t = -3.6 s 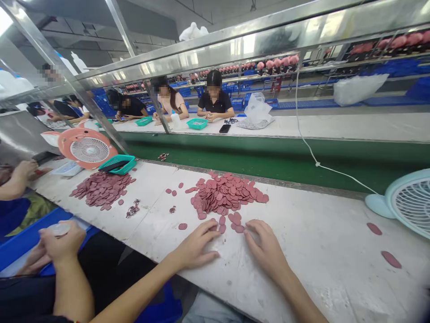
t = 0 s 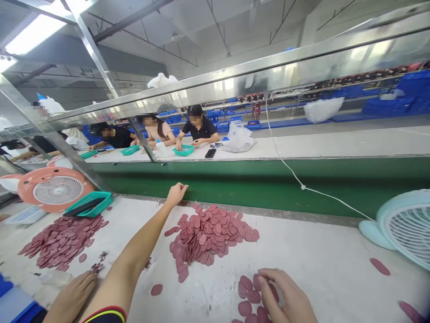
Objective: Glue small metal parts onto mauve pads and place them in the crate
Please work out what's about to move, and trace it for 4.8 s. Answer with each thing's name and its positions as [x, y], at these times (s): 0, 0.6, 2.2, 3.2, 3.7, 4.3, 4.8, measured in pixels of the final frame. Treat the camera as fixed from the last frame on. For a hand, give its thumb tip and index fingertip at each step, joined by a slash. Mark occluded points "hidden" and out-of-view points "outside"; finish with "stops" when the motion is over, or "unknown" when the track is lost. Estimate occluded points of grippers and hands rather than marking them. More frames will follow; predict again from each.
bunch of small metal parts: [184, 187] outside outside stops
left hand: [190, 189]/[188, 185] outside outside outside outside outside outside
right hand: [264, 279]/[260, 279] outside outside outside unknown

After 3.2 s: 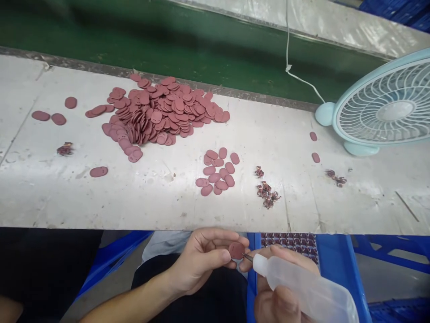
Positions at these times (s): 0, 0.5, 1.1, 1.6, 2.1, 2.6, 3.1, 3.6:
clear glue bottle: [306, 289] [305, 288] [303, 287] [334, 241] [320, 199] stops
mauve oval pad: [236, 250] [235, 251] [234, 248] [233, 248] [228, 243] [224, 240] [227, 241] [235, 250]
small metal part: hidden hidden hidden hidden hidden [265, 209] [272, 243] [245, 248]
left hand: [233, 255]/[239, 240] [232, 255]/[238, 241] [230, 251]/[237, 238] [230, 251]/[236, 238] [222, 243]/[228, 231] [220, 242]/[225, 229] [224, 247]/[226, 233] [233, 259]/[232, 243]

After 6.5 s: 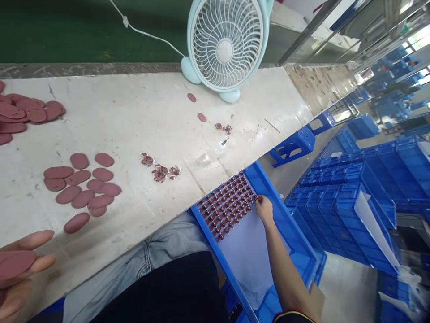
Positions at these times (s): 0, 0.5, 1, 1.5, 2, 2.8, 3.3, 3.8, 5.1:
clear glue bottle: [208, 155] [208, 155] [208, 155] [205, 168] [194, 190] [154, 268] [139, 283] hidden [209, 155]
mauve oval pad: hidden hidden [103, 260] [96, 258] [115, 261] [102, 269] [100, 272] [97, 272] [111, 267]
right hand: [254, 198]/[256, 195] [254, 195]/[256, 194] [251, 174]/[233, 176] [212, 156]/[192, 159] unknown

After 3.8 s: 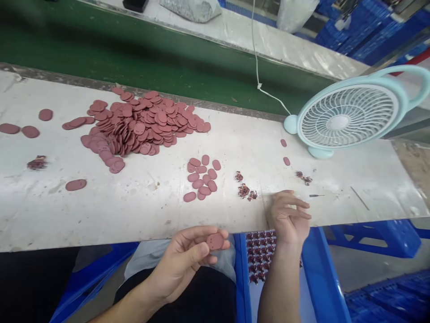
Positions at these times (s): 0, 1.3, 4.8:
mauve oval pad: [189, 196] [189, 196] [184, 221]
left hand: [211, 244]/[217, 230] [218, 254]/[216, 239] [189, 213]/[192, 211]
right hand: [305, 200]/[297, 190] [228, 248]/[223, 245] [325, 252]/[309, 245]

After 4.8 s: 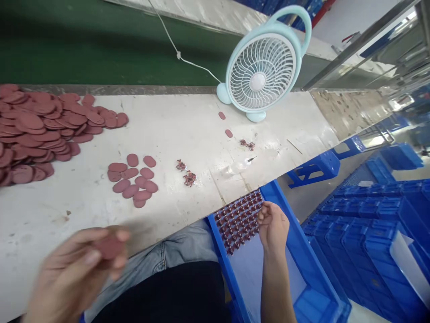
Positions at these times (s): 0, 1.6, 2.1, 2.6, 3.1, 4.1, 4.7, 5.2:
clear glue bottle: [233, 169] [210, 239] [206, 244] [202, 251] [215, 208] [228, 169] stops
mauve oval pad: [109, 245] [143, 253] [136, 255] [135, 257] [131, 255] [128, 253] [130, 263] [130, 262]
small metal part: hidden hidden hidden hidden hidden [161, 235] [137, 256] [134, 254]
left hand: [104, 236]/[108, 232] [143, 259]/[147, 239] [137, 262]/[143, 242] [136, 263]/[142, 243] [130, 260]/[134, 244] [128, 259]/[128, 243] [135, 274]/[125, 265] [138, 265]/[132, 267]
right hand: [271, 203]/[262, 202] [179, 249]/[180, 227] unknown

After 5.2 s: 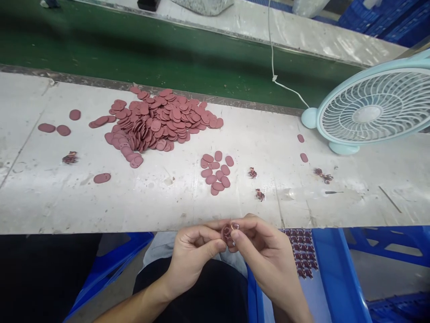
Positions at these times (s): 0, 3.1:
left hand: [224, 242]/[222, 241] [197, 209]/[203, 206]
right hand: [234, 232]/[230, 228] [357, 252]/[338, 245]

